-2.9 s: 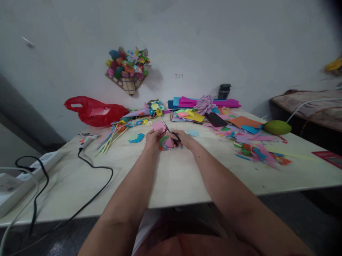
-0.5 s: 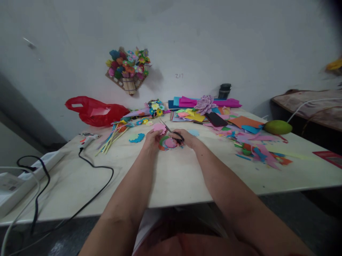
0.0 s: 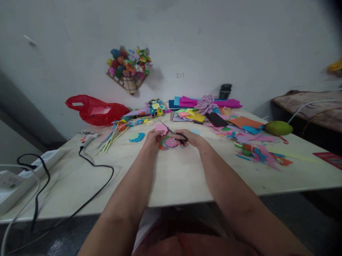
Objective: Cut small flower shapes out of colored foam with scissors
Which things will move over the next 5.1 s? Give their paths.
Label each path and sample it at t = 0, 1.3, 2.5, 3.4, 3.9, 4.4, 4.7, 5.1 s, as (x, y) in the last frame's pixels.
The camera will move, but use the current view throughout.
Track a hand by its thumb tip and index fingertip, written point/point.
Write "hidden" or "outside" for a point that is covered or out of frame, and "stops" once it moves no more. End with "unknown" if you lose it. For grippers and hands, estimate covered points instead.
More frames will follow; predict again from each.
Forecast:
right hand: (172, 136)/(176, 140) (171, 137)/(176, 142) (172, 137)/(175, 140) (171, 136)/(174, 139) (170, 136)/(172, 138) (170, 135)/(172, 137) stops

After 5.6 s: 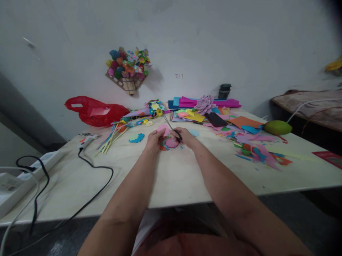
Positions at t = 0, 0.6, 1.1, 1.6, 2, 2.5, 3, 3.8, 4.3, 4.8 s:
right hand: (169, 131)/(171, 135) (173, 129)/(175, 131) (171, 134)/(175, 139) (172, 136)/(172, 140) (173, 136)/(172, 141) (172, 136)/(175, 142) (171, 137)/(175, 141) (170, 136)/(174, 139) (172, 131)/(175, 134) (172, 133)/(173, 128)

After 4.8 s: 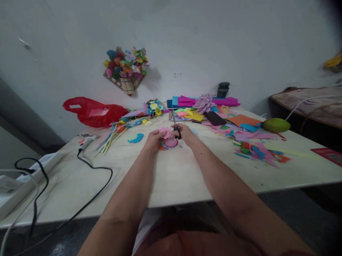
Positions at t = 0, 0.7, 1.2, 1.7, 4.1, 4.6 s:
black-handled scissors: (175, 125) (180, 124) (179, 126) hidden (176, 127) (177, 135)
pink scalloped foam flower: (166, 133) (163, 127) hidden hidden (131, 139) (131, 139)
pink foam circle: (170, 142) (170, 142) (170, 142) (170, 142) (167, 131) (166, 131)

